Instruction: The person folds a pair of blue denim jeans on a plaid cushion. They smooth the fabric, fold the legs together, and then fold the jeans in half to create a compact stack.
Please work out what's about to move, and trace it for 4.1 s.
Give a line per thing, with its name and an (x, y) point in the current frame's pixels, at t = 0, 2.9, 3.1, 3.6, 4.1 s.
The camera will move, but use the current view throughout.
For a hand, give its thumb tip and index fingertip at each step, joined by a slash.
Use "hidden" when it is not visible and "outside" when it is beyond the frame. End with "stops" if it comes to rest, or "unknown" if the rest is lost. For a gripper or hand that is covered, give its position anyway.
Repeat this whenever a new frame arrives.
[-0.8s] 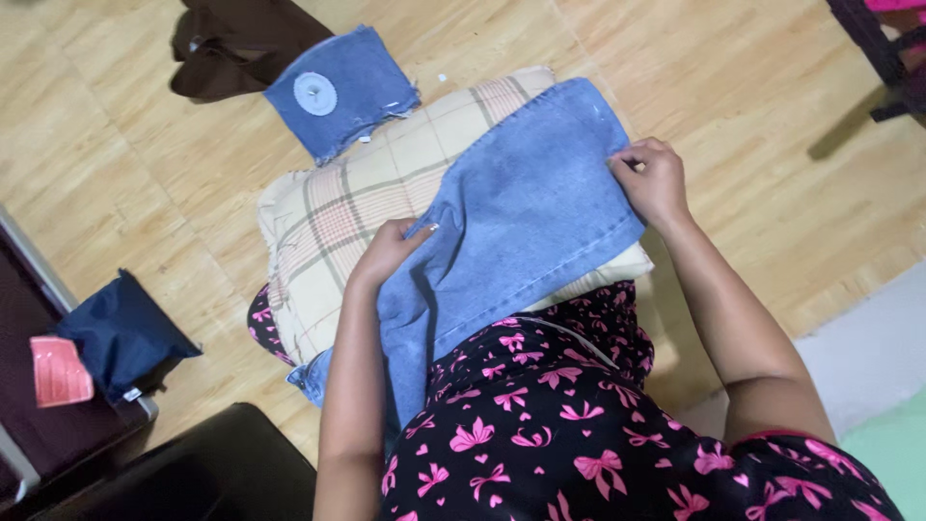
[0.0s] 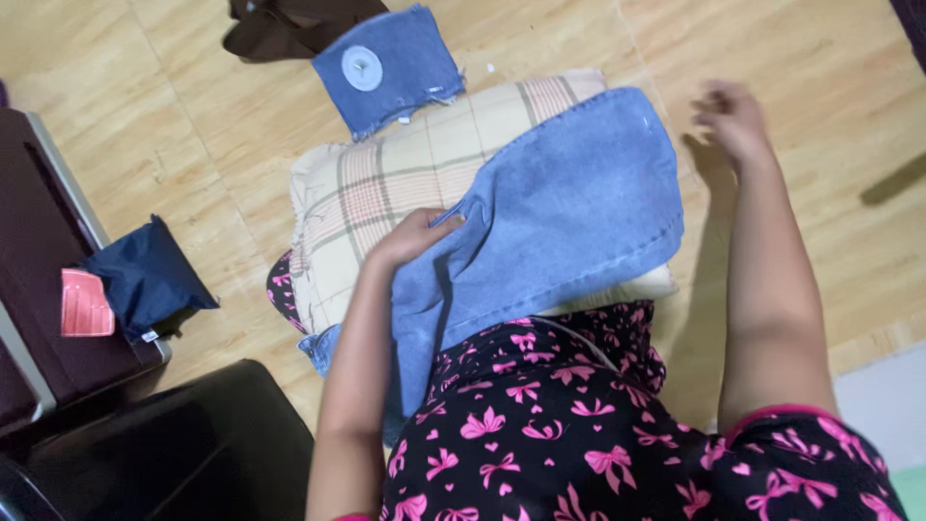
blue denim jeans: (514, 239) (430, 85) (408, 74) (455, 212) (451, 222)
left hand: (461, 223)/(460, 231) (140, 69)/(80, 42) (162, 99)/(92, 67) (370, 334)/(353, 314) (385, 336)/(364, 310)
right hand: (697, 115)/(704, 85) (687, 9)/outside (682, 30)/(691, 25) (590, 278)/(595, 290) (548, 286)/(544, 271)

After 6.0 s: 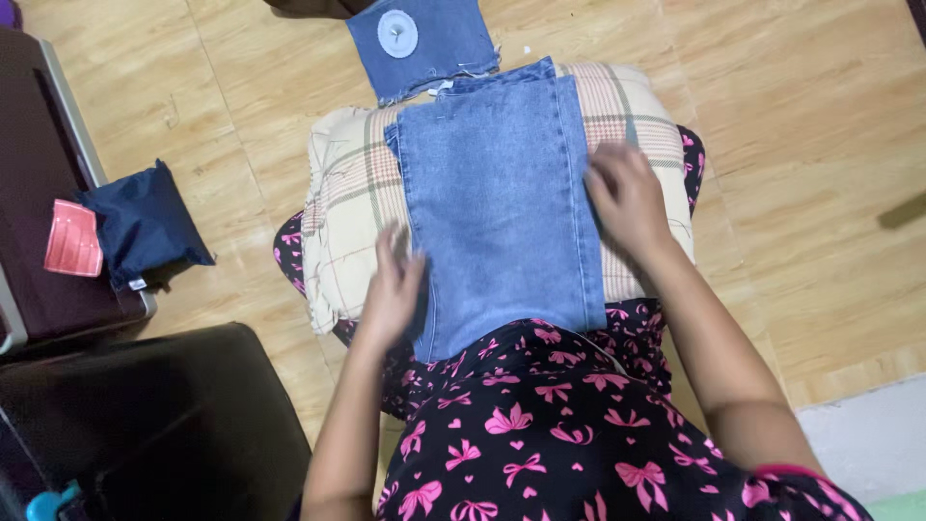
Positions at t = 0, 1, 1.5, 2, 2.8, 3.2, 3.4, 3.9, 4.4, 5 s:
blue denim jeans: (499, 210) (489, 198) (488, 198) (486, 198) (489, 208) (491, 161) (490, 175) (490, 189) (492, 184) (490, 201)
left hand: (420, 260)/(392, 229) (380, 147)/(402, 148) (405, 121)/(403, 112) (401, 250)/(400, 240) (391, 251)/(365, 218) (344, 82)/(273, 59) (364, 107)/(316, 80) (385, 188)/(358, 167) (413, 187)/(403, 189) (404, 259)/(397, 258)
right hand: (587, 178)/(592, 162) (577, 81)/(582, 71) (585, 100)/(604, 88) (638, 173)/(627, 143) (589, 213)/(611, 168) (627, 55)/(690, 12) (601, 90)/(654, 38) (587, 129)/(605, 92) (590, 163)/(629, 125) (604, 232)/(628, 194)

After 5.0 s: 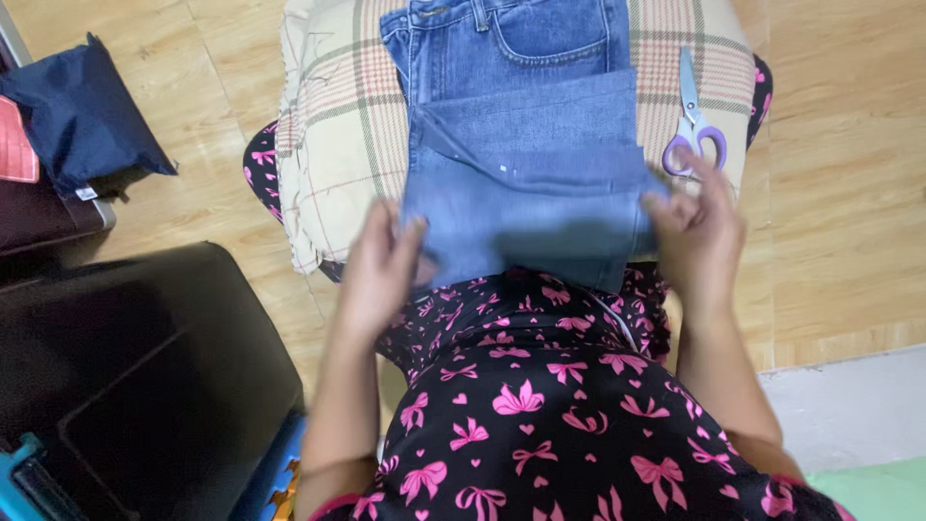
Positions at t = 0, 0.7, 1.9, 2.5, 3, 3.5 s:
blue denim jeans: (521, 152) (533, 130) (522, 128) (531, 123) stops
left hand: (419, 217)/(409, 213) (417, 186)/(424, 186) (414, 149)/(413, 161) (431, 141)/(433, 133) (442, 182)/(425, 173) (446, 146)/(436, 122)
right hand: (647, 197)/(682, 153) (660, 171)/(696, 128) (563, 174)/(596, 126) (624, 130)/(637, 108) (648, 165)/(657, 148) (642, 128)/(648, 103)

